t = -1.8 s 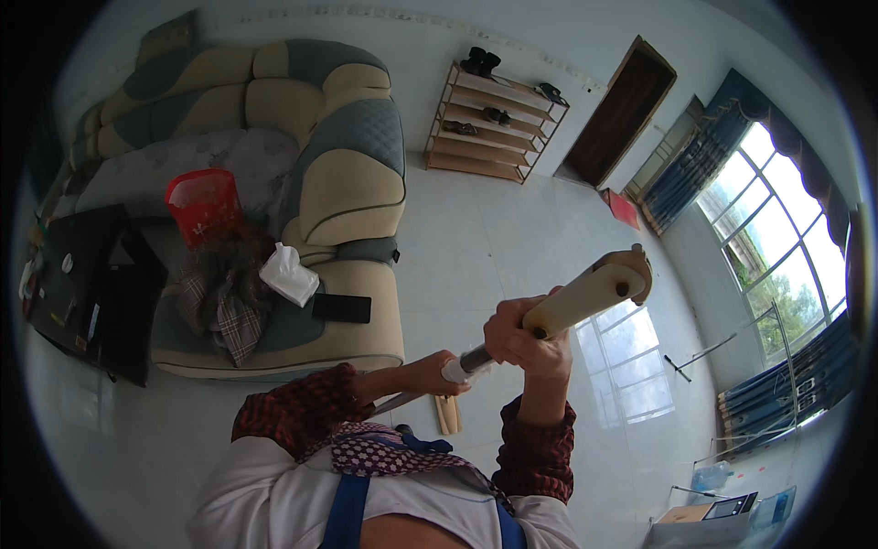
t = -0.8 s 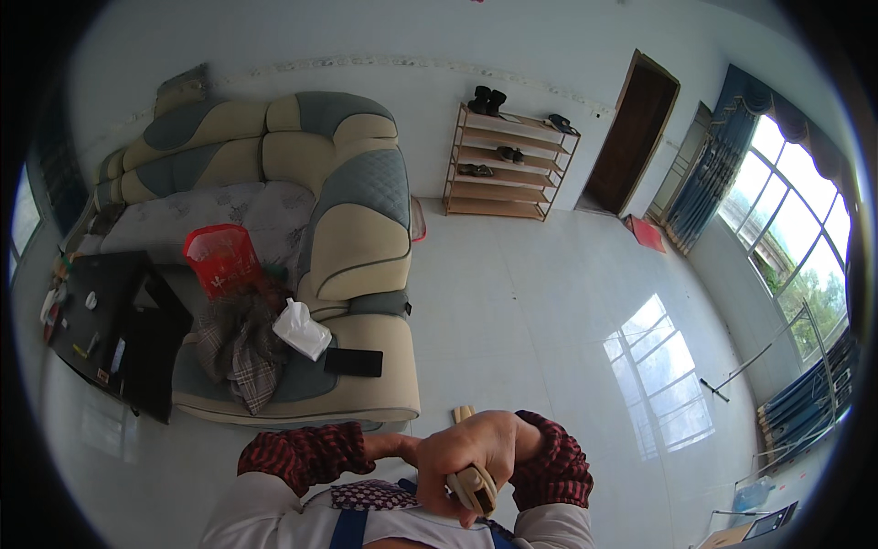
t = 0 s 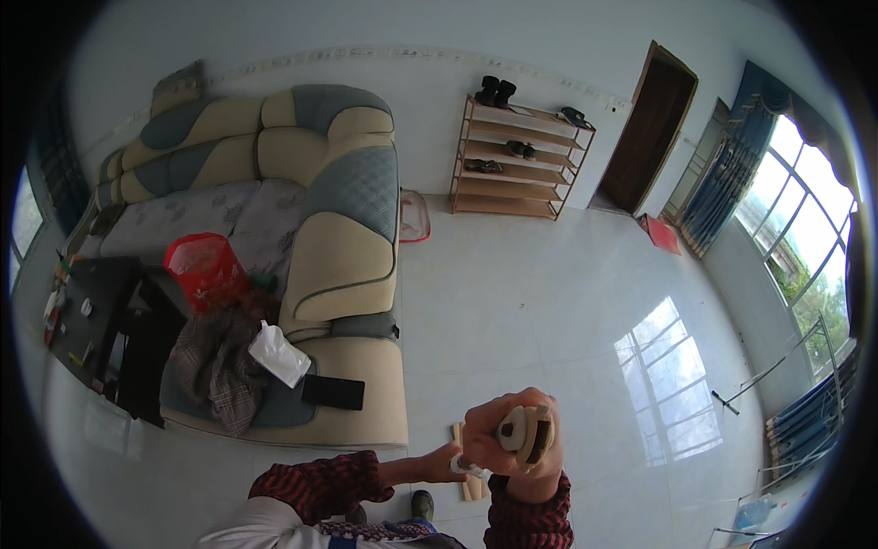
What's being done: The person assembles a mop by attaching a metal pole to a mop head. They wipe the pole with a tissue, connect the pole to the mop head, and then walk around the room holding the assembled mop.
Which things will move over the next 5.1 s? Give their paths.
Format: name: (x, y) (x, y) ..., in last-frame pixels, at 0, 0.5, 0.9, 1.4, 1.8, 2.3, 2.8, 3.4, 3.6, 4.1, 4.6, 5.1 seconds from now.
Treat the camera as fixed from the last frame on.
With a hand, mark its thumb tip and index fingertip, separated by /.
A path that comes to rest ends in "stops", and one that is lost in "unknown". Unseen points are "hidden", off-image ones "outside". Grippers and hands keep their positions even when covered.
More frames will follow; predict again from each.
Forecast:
metal mop pole: (477, 460) (528, 451) (555, 466) (477, 502) (457, 524) (464, 538) (483, 457) (547, 447) (590, 459) (690, 467) (762, 421) (793, 425)
crumpled white tissue: (462, 465) (508, 462) (527, 469) (472, 492) (439, 514) (420, 532) (468, 484) (529, 470) hidden hidden hidden hidden
beige mop pole connector: (524, 432) (617, 402) (652, 433) (543, 405) (525, 466) (573, 486) (530, 392) (597, 404) (632, 433) (717, 455) (781, 409) (806, 422)
left hand: (474, 474)/(475, 463) (509, 474)/(515, 468) (523, 484)/(526, 477) (489, 488)/(499, 466) (469, 502)/(469, 490) (443, 531)/(450, 520) (485, 471)/(479, 469) (547, 461)/(537, 461) (586, 473)/(573, 473) (688, 474)/(679, 474) (761, 427)/(758, 428) (791, 430)/(790, 429)
right hand: (467, 441)/(494, 438) (584, 376)/(583, 407) (619, 411)/(617, 433) (517, 415)/(540, 411) (495, 472)/(535, 469) (549, 485)/(572, 474) (590, 477)/(598, 461) (506, 529)/(512, 529) outside outside outside (705, 532)/(700, 538)

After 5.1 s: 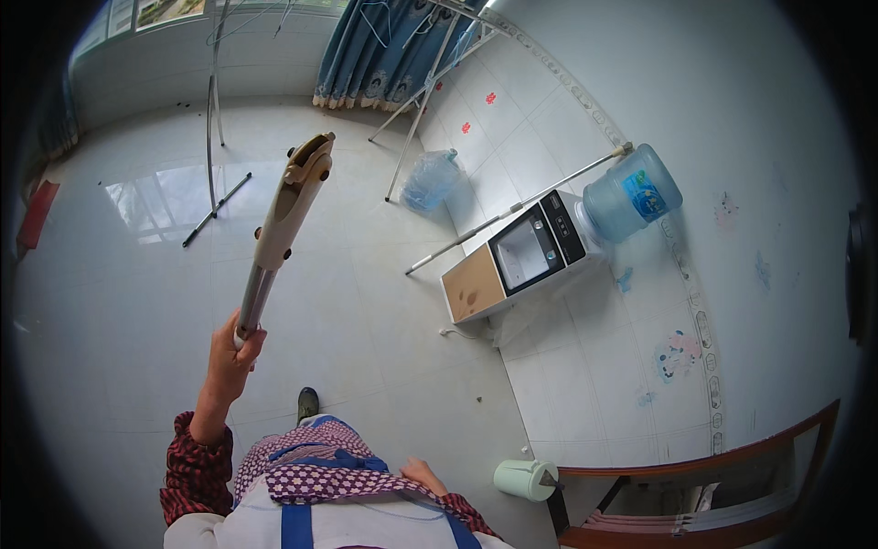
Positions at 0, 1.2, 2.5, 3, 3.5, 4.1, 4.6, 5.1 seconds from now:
metal mop pole: (251, 309) (439, 92) (495, 106) (500, 106) (507, 110) (492, 98) (480, 96) (474, 92)
telescopic pole with yellow collar: (508, 213) (508, 213) (555, 211) (558, 225) (559, 238) (561, 189) stops
beige mop pole connector: (292, 202) (448, 60) (518, 107) (521, 96) (528, 97) (504, 73) (492, 62) (484, 55)
left hand: (260, 332)/(255, 335) (445, 99)/(440, 104) (496, 109)/(492, 112) (500, 109)/(496, 115) (508, 113)/(502, 119) (497, 104)/(493, 108) (486, 103)/(480, 108) (481, 99)/(474, 106)
right hand: (398, 468)/(404, 466) (554, 181)/(560, 189) (547, 166)/(550, 172) (551, 173)/(554, 169) (551, 181)/(551, 187) (569, 170)/(567, 174) (571, 186)/(575, 191) (568, 188)/(571, 195)

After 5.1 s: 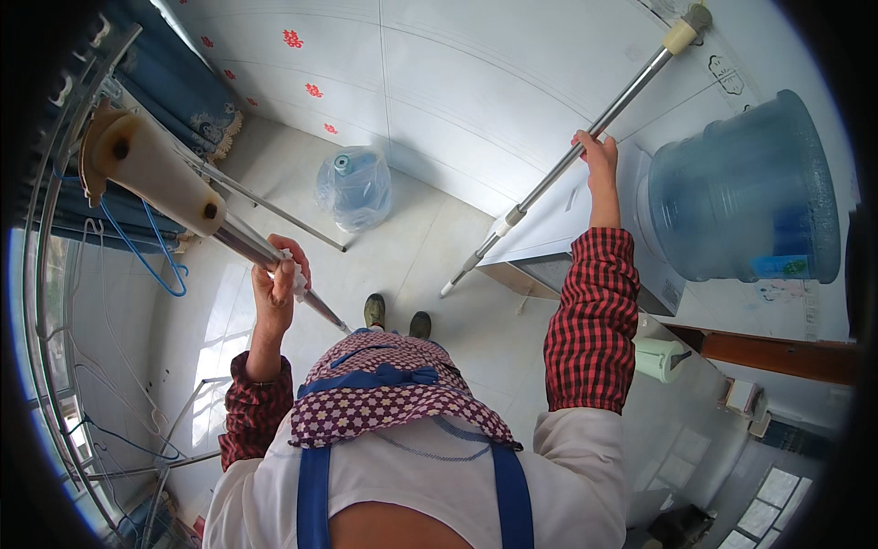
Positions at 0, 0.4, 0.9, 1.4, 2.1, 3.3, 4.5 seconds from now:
metal mop pole: (261, 251) (268, 237) (278, 188) (383, 101) (427, 82) (389, 109) (375, 131)
crumpled white tissue: (295, 274) (299, 258) (307, 214) (376, 130) hidden hidden hidden
telescopic pole with yellow collar: (573, 154) (569, 153) (571, 152) (578, 137) (580, 143) (582, 138) (571, 137)
beige mop pole connector: (151, 167) (189, 162) (206, 102) (418, 4) outside (446, 17) (433, 34)
left hand: (286, 256)/(297, 258) (297, 243)/(300, 243) (308, 195)/(311, 198) (399, 123)/(393, 129) (425, 109)/(411, 82) (396, 136)/(377, 106) (384, 160)/(365, 132)
right hand: (578, 130)/(589, 136) (574, 130)/(583, 135) (569, 138)/(575, 138) (561, 157)/(563, 163) (556, 165)/(563, 167) (572, 133)/(577, 140) (576, 131)/(587, 128)

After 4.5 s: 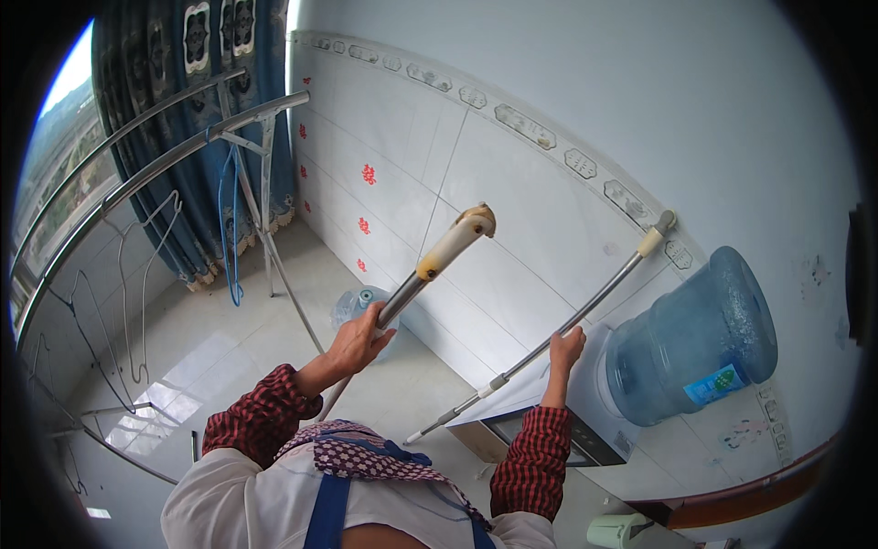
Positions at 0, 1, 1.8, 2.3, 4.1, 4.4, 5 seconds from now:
metal mop pole: (391, 309) (442, 528) outside outside hidden hidden hidden
crumpled white tissue: hidden (416, 513) outside outside hidden hidden hidden
telescopic pole with yellow collar: (556, 336) (453, 448) stops
beige mop pole connector: (456, 242) outside hidden hidden hidden hidden hidden
left hand: (391, 333)/(383, 307) (403, 525)/(420, 505) outside outside unknown
right hand: (558, 333)/(568, 331) (511, 533)/outside unknown

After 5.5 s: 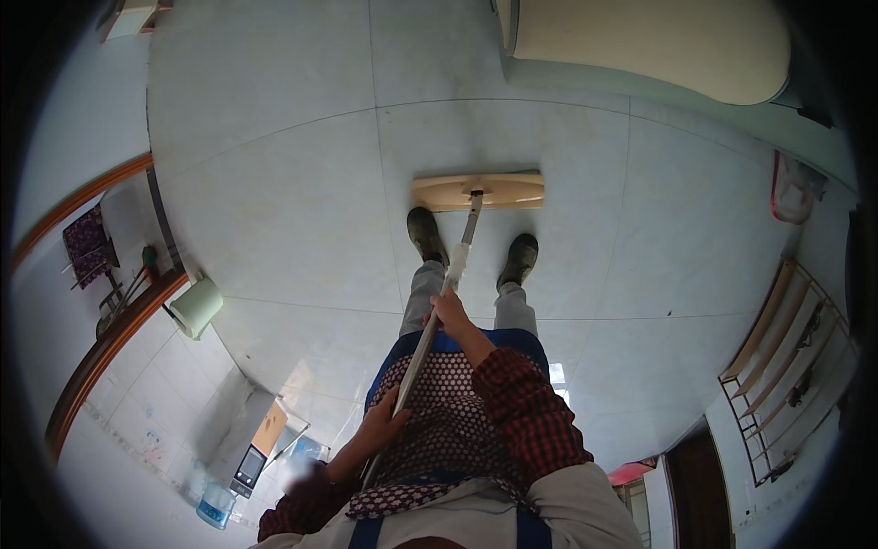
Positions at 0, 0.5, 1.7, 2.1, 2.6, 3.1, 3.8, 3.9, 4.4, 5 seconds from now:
metal mop pole: (418, 357) (413, 350) (444, 279) (427, 317) (300, 354) (179, 345) (90, 279) (88, 276) (70, 264) (60, 230)
flat beige mop head: (477, 191) (477, 191) (472, 198) (437, 194) (147, 231) hidden hidden hidden hidden hidden
crumpled white tissue: (457, 265) (456, 258) (427, 301) (411, 340) (299, 381) (192, 371) (101, 309) (99, 306) (77, 287) (64, 253)
beige mop pole connector: (473, 213) (474, 209) (475, 217) (460, 234) (285, 196) (117, 189) (61, 149) (62, 155) (56, 170) (54, 149)
left hand: (406, 412)/(401, 386) (399, 401)/(395, 375) (423, 320)/(417, 305) (404, 362)/(400, 345) (309, 405)/(302, 385) (205, 396)/(201, 378) (110, 327)/(107, 322) (105, 322)/(104, 318) (81, 297)/(83, 299) (67, 261)/(67, 267)
right hand: (430, 297)/(436, 296) (427, 292)/(432, 291) (504, 212)/(503, 198) (480, 207)/(490, 200) (232, 226)/(222, 178) unknown

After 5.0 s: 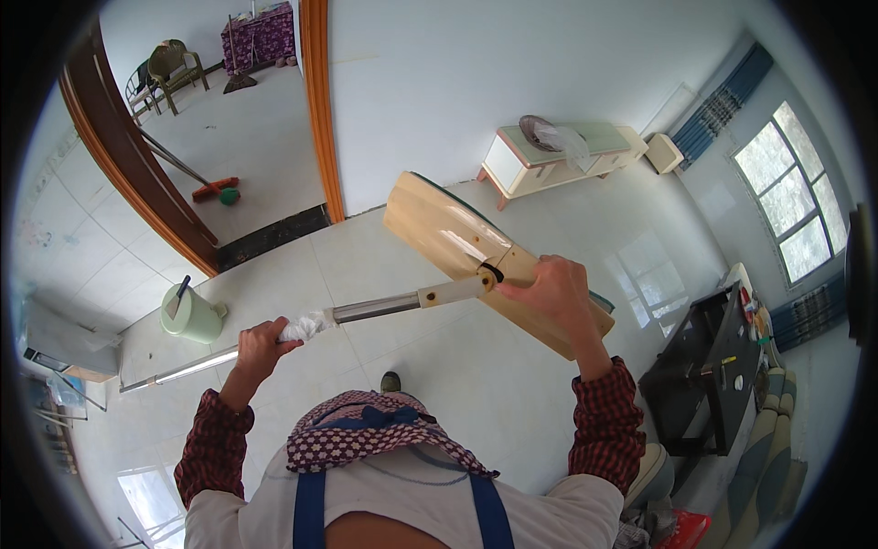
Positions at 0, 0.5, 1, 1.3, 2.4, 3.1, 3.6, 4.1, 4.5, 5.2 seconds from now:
metal mop pole: (340, 314) (356, 288) (363, 241) (359, 226) (358, 191) (307, 221) (320, 254) (331, 160) (346, 165) (349, 207)
flat beige mop head: (487, 261) (475, 202) (441, 124) (426, 102) (429, 75) (420, 103) (457, 212) (473, 266) (475, 278) (465, 284)
crumpled white tissue: (306, 325) (331, 290) (323, 248) hidden hidden (319, 135) (323, 192) (328, 97) hidden hidden
beige mop pole connector: (454, 290) (456, 248) (444, 194) (439, 179) (438, 141) (383, 188) stops
left hand: (300, 343)/(284, 327) (333, 307)/(336, 282) (354, 233)/(352, 244) (348, 215)/(340, 225) (355, 162)/(347, 185) (328, 125)/(329, 139) (335, 187)/(328, 193) (339, 96)/(331, 95) (346, 72)/(333, 67) (354, 259)/(354, 262)
right hand: (503, 288)/(540, 284) (496, 223)/(521, 219) (468, 149)/(492, 138) (466, 126)/(481, 112) (470, 95)/(492, 89) (450, 120)/(469, 121) (467, 225)/(478, 229) (481, 277)/(492, 284) (480, 287)/(493, 294) (469, 292)/(475, 295)

